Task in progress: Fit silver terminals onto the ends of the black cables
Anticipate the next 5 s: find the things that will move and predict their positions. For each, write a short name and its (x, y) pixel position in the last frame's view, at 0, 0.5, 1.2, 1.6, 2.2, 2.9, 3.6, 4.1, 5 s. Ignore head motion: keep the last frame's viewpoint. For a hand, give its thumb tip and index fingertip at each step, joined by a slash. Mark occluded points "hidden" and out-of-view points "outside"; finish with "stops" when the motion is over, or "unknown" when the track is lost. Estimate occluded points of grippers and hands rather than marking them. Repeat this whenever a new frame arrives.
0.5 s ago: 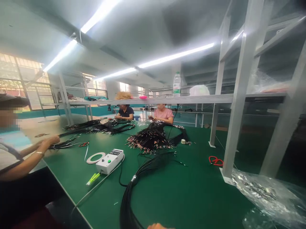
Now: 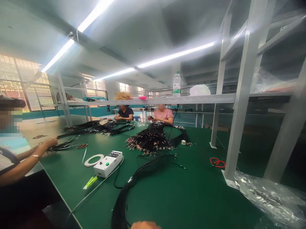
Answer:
bundle of black cables: outside (120, 219) outside outside outside (146, 224) (141, 218) (138, 221) (143, 221)

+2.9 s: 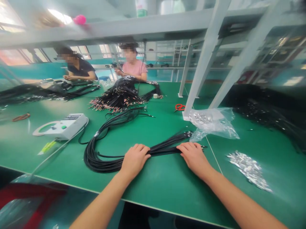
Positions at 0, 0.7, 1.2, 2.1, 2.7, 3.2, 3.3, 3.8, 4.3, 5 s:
bundle of black cables: (99, 165) (88, 164) (94, 166) (100, 164) stops
black cable with white label: hidden (143, 191) (143, 191) (145, 195) (175, 169) (183, 170) (192, 176) (184, 190) (173, 202) (141, 200)
small silver terminal: hidden hidden hidden hidden hidden (235, 150) (224, 156) (209, 170) (208, 179) hidden
left hand: (149, 157)/(150, 153) (121, 158)/(118, 150) (92, 146)/(88, 141) (185, 188)/(185, 185) (191, 178)/(194, 182) (198, 169)/(205, 171) (202, 164)/(208, 166) (200, 173)/(209, 174) (196, 179)/(207, 179) (199, 187)/(201, 183)
right hand: (183, 155)/(177, 152) (178, 172)/(174, 157) (169, 181)/(168, 161) (203, 179)/(200, 180) (243, 159)/(237, 160) (237, 153)/(229, 151) (231, 154)/(221, 154) (215, 172)/(211, 171) (209, 178)/(207, 180) unknown

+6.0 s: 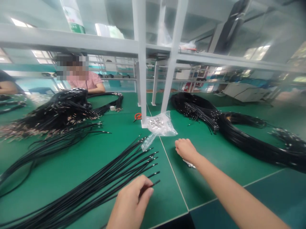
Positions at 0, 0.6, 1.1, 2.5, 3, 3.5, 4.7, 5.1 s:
black cable with white label: hidden hidden hidden hidden hidden hidden (100, 201) (82, 224)
small silver terminal: hidden (163, 182) (160, 190) hidden hidden hidden hidden hidden
left hand: (151, 189)/(152, 194) (149, 191)/(158, 187) (150, 195)/(159, 188) (99, 210)/(102, 208) outside outside (147, 183)/(148, 186) (150, 193)/(157, 192)
right hand: (177, 149)/(177, 149) (164, 182)/(164, 182) (161, 188)/(162, 190) (167, 202)/(171, 207) (156, 207)/(153, 211) (157, 208)/(158, 216) (186, 157)/(184, 159) (175, 167)/(173, 166)

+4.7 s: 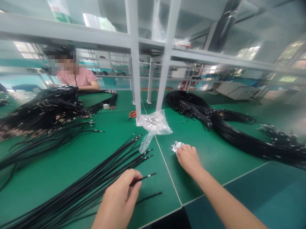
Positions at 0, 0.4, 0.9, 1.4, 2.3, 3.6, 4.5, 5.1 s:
black cable with white label: (88, 204) outside outside outside outside outside outside outside
small silver terminal: hidden (166, 167) (158, 181) (156, 183) (150, 193) hidden hidden hidden
small silver terminal: hidden hidden hidden hidden hidden (161, 169) (157, 184) (145, 193)
left hand: (140, 181)/(141, 184) (143, 191)/(150, 190) (143, 194)/(151, 189) (140, 191)/(148, 189) (145, 199)/(145, 199) (140, 191)/(148, 189) (139, 199)/(147, 197) (139, 198)/(147, 186)
right hand: (180, 153)/(179, 155) (169, 164)/(167, 163) (160, 181)/(160, 180) (158, 182)/(158, 182) (151, 192)/(153, 194) (163, 165)/(161, 170) (157, 178)/(155, 185) (145, 191)/(147, 192)

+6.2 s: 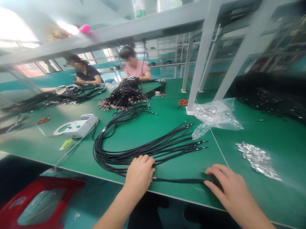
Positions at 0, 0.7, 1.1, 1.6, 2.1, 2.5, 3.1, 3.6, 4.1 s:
black cable with white label: (125, 169) (133, 164) (162, 168) (156, 169) (149, 169) (145, 171) (144, 172) (147, 171) (158, 172)
small silver terminal: hidden hidden hidden hidden (227, 158) (220, 166) (204, 172) hidden hidden
left hand: (150, 168)/(153, 167) (162, 160)/(167, 158) (201, 162)/(204, 164) (207, 169)/(208, 172) (206, 169)/(215, 170) (201, 169)/(212, 171) (200, 170)/(207, 162) (186, 174)/(188, 173) (203, 168)/(203, 174)
right hand: (207, 180)/(206, 177) (200, 177)/(199, 172) (248, 151)/(241, 153) (245, 151)/(242, 152) (230, 157)/(228, 158) (224, 167)/(222, 165) (206, 171)/(205, 174) (213, 169)/(213, 176) (244, 143)/(239, 145)

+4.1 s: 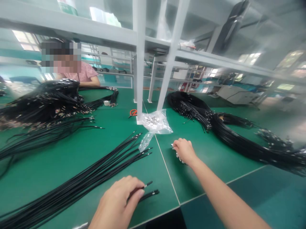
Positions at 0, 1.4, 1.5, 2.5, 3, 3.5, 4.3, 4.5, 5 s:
black cable with white label: (82, 226) outside outside outside (80, 219) stops
black cable with white label: hidden hidden hidden hidden hidden hidden (48, 206) (63, 200) (71, 193)
small silver terminal: hidden hidden hidden hidden hidden hidden hidden (180, 138) (162, 158)
left hand: (142, 188)/(144, 193) (138, 195)/(149, 192) (138, 195)/(150, 191) (120, 217)/(119, 217) (81, 209)/(86, 203) (90, 200)/(91, 189) (107, 171)/(112, 167) (126, 168)/(131, 161) (126, 162)/(133, 158)
right hand: (176, 146)/(174, 148) (154, 183)/(155, 183) (152, 184)/(154, 184) (154, 185)/(154, 191) (160, 179)/(159, 178) (178, 147)/(174, 149) (180, 143)/(177, 141) (180, 141)/(178, 140) (168, 160)/(165, 159)

